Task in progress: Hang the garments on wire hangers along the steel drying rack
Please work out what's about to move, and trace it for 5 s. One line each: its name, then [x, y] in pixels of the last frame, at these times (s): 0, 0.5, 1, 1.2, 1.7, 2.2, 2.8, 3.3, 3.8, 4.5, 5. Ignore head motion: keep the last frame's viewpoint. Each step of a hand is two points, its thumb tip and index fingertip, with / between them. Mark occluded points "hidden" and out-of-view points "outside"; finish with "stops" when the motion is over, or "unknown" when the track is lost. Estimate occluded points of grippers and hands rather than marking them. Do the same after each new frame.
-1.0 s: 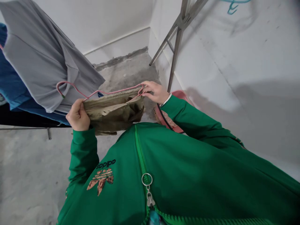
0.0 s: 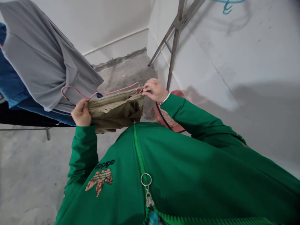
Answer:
khaki shirt: [116, 111] [110, 110] [114, 108] [115, 109] [122, 112] [124, 109] [127, 104] [124, 103] [124, 106] [136, 102] [137, 103]
pink wire hanger: [106, 93] [94, 93] [105, 95] [108, 96] [115, 96] [130, 87] [124, 87] [115, 84] [122, 88] [126, 75] [126, 80]
left hand: [86, 102]/[88, 100] [83, 103]/[85, 97] [97, 100]/[101, 94] [99, 100]/[104, 95] [106, 103]/[103, 92] [83, 109]/[86, 108] [110, 96]/[111, 91] [98, 94]/[100, 89] [100, 101]/[107, 88] [110, 116]/[111, 112] [101, 98]/[104, 97]
right hand: [141, 93]/[143, 89] [146, 105]/[139, 97] [131, 95]/[129, 95] [132, 101]/[129, 99] [135, 95]/[132, 98] [149, 89]/[146, 92] [144, 90]/[141, 94] [156, 87]/[152, 88] [146, 95]/[142, 94] [158, 80]/[155, 80] [161, 88]/[158, 89]

